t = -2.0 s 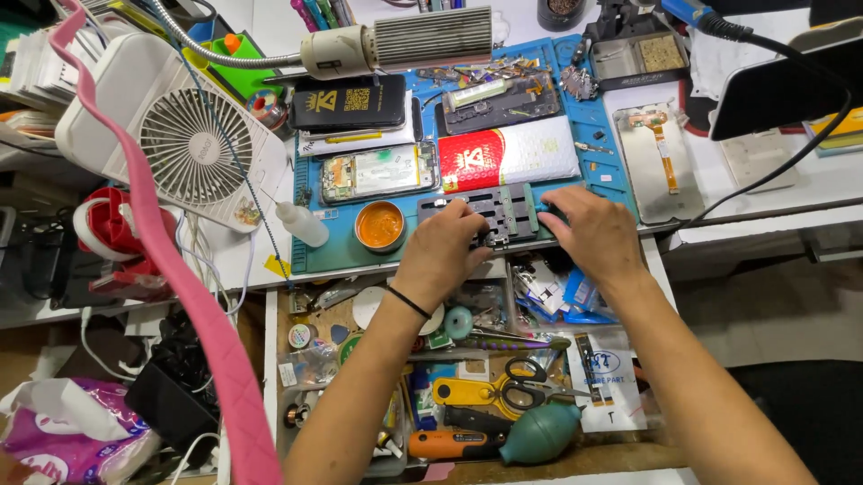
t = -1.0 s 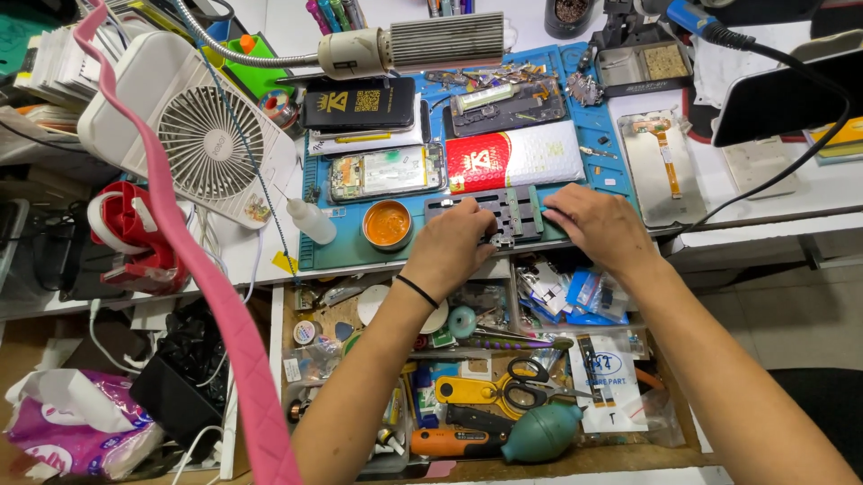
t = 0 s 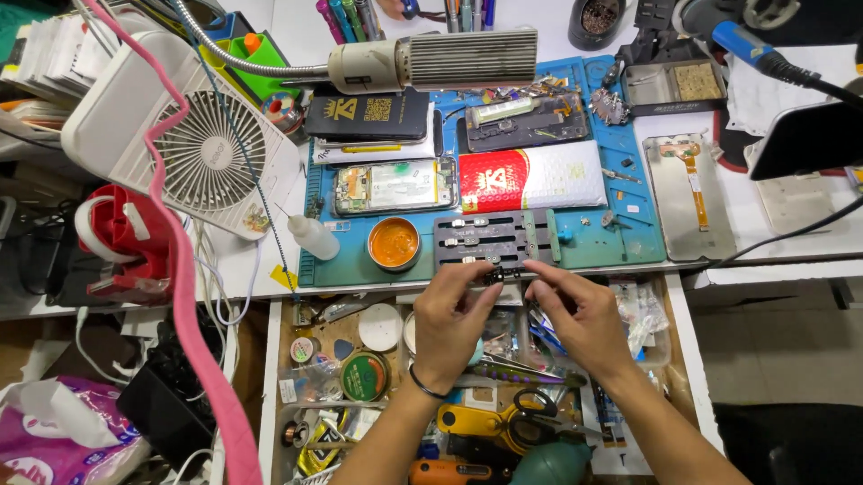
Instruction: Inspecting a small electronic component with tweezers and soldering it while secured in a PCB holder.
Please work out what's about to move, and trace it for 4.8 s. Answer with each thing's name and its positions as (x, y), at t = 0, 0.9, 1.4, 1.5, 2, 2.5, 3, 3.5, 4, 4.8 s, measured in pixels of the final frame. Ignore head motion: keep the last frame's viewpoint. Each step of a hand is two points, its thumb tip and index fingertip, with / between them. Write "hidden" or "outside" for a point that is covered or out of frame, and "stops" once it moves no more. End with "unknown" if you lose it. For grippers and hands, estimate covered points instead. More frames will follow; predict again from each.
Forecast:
small black circuit board: (504, 273) (502, 289) (503, 293) (504, 292) (504, 293) (512, 294) (512, 294) (512, 296) (517, 300) (519, 299)
left hand: (500, 287)/(491, 267) (499, 298)/(490, 276) (500, 300)/(491, 279) (500, 301)/(491, 280) (502, 301)/(491, 280) (502, 302)/(504, 317) (502, 300)/(503, 322) (498, 301)/(495, 285) (506, 306)/(499, 290) (509, 305)/(502, 286)
right hand: (534, 289)/(525, 262) (534, 314)/(527, 286) (534, 317)/(527, 289) (534, 316)/(528, 289) (534, 317)/(530, 288) (534, 315)/(525, 294) (533, 315)/(524, 294) (545, 316)/(531, 300) (539, 315)/(530, 314) (542, 316)/(533, 313)

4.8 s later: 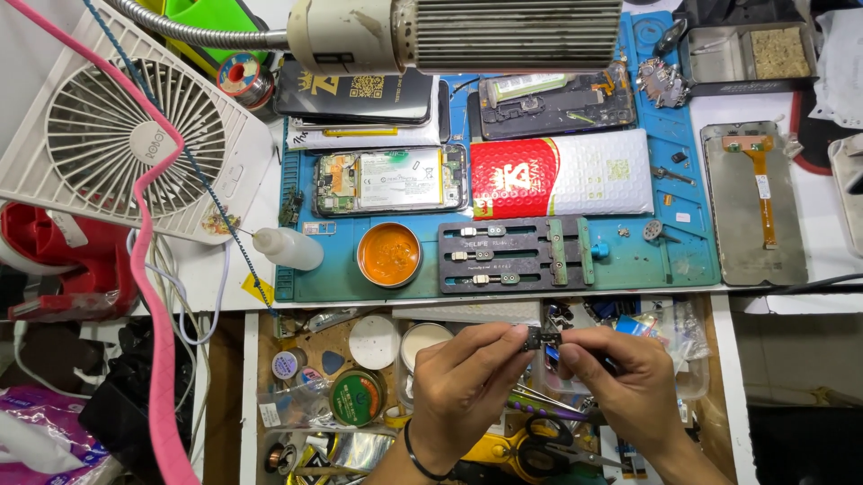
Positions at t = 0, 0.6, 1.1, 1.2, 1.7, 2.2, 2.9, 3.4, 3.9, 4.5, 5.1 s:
small black circuit board: (541, 338) (541, 339) (541, 339) (541, 339) (542, 345) (541, 346) (542, 348) (551, 357) (548, 361) (551, 360) (550, 352)
left hand: (531, 351)/(524, 331) (529, 348)/(523, 329) (524, 347)/(522, 330) (525, 346)/(523, 332) (540, 358)/(528, 334) (541, 359)/(528, 337) (542, 362)/(529, 340) (548, 372)/(538, 359) (532, 351)/(538, 369) (535, 355)/(536, 372) (536, 356)/(541, 350)
right hand: (566, 354)/(554, 347) (562, 357)/(553, 344) (558, 355)/(551, 341) (560, 357)/(551, 338) (570, 351)/(558, 352) (570, 351)/(556, 350) (570, 352)/(557, 349) (572, 352)/(565, 373) (573, 345)/(568, 382) (571, 341)/(563, 377) (570, 340)/(565, 372)

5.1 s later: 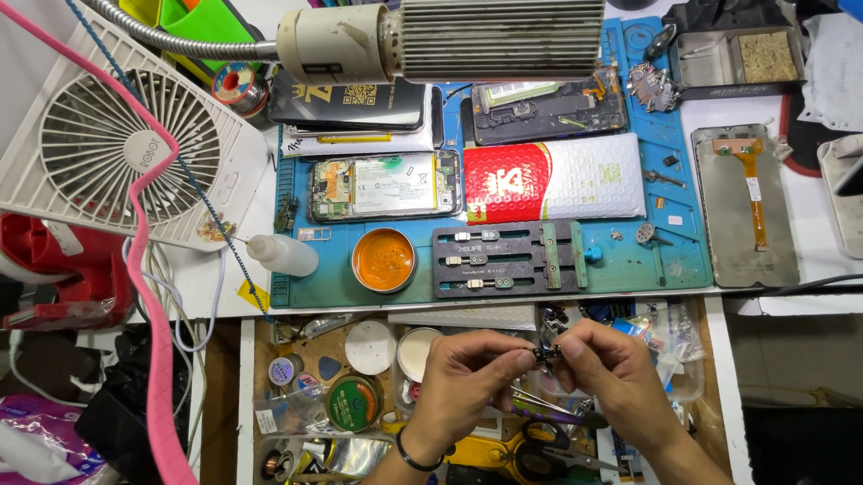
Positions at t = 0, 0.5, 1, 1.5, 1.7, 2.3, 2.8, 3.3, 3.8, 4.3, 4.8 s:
right hand: (565, 342)/(560, 374) (561, 345)/(541, 336) (564, 345)/(542, 334) (563, 347)/(544, 335) (564, 348)/(544, 336) (563, 355)/(538, 343) (552, 360)/(546, 350) (546, 354)/(551, 354) (549, 353)/(557, 357) (553, 357)/(556, 362) (553, 359)/(552, 362)

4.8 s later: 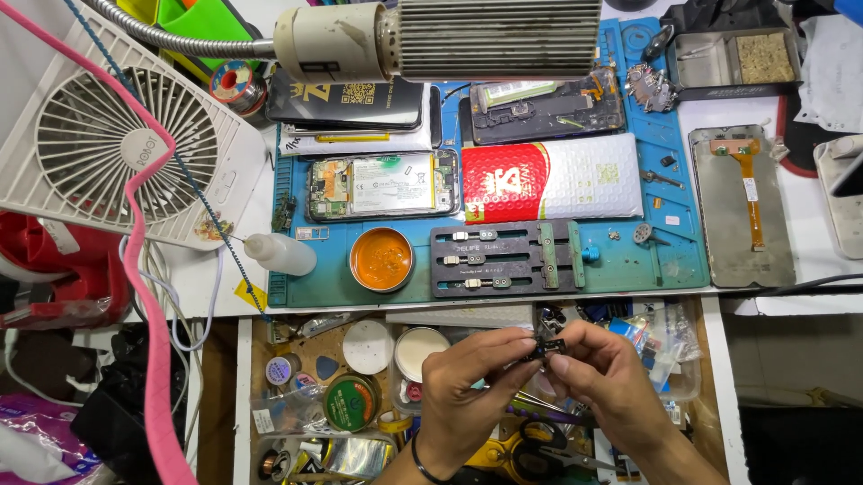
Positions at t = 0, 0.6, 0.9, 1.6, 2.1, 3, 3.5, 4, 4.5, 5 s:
small black circuit board: (547, 348) (548, 347) (548, 347) (541, 325) (530, 292) (525, 290) (530, 286) (527, 294) stops
left hand: (538, 365)/(532, 344) (538, 365)/(532, 344) (539, 365)/(533, 347) (534, 347)/(532, 331) (517, 295)/(524, 266) (517, 292)/(523, 269) (516, 296)/(525, 279) (516, 293)/(522, 256) (514, 290)/(529, 259) (518, 292)/(513, 251)
right hand: (552, 360)/(551, 363) (551, 358)/(551, 363) (551, 358)/(553, 365) (545, 333)/(543, 348) (592, 272)/(590, 263) (584, 261)/(586, 235) (587, 256)/(581, 246) (583, 262)/(587, 220) (586, 255)/(580, 240) (589, 257)/(580, 233)

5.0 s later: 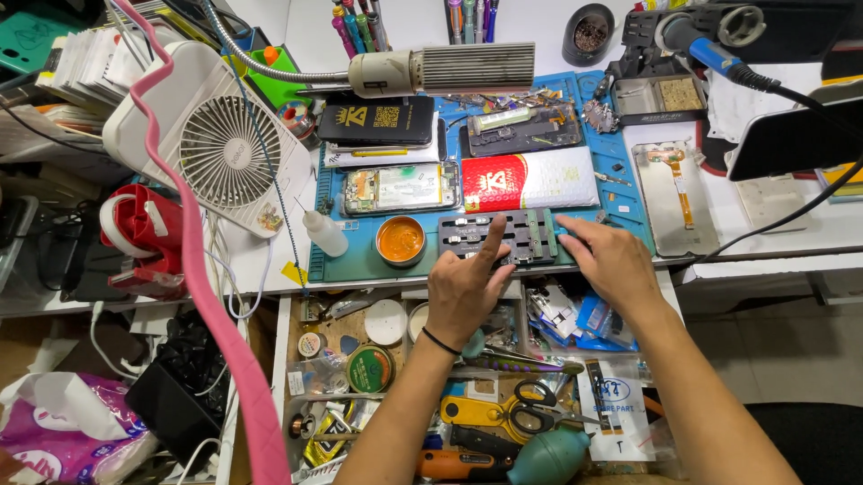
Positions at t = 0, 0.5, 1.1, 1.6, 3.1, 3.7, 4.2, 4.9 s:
left hand: (511, 264)/(503, 219) (510, 265)/(502, 220) (510, 266)/(496, 219) (515, 267)/(500, 216) (503, 266)/(514, 266) stops

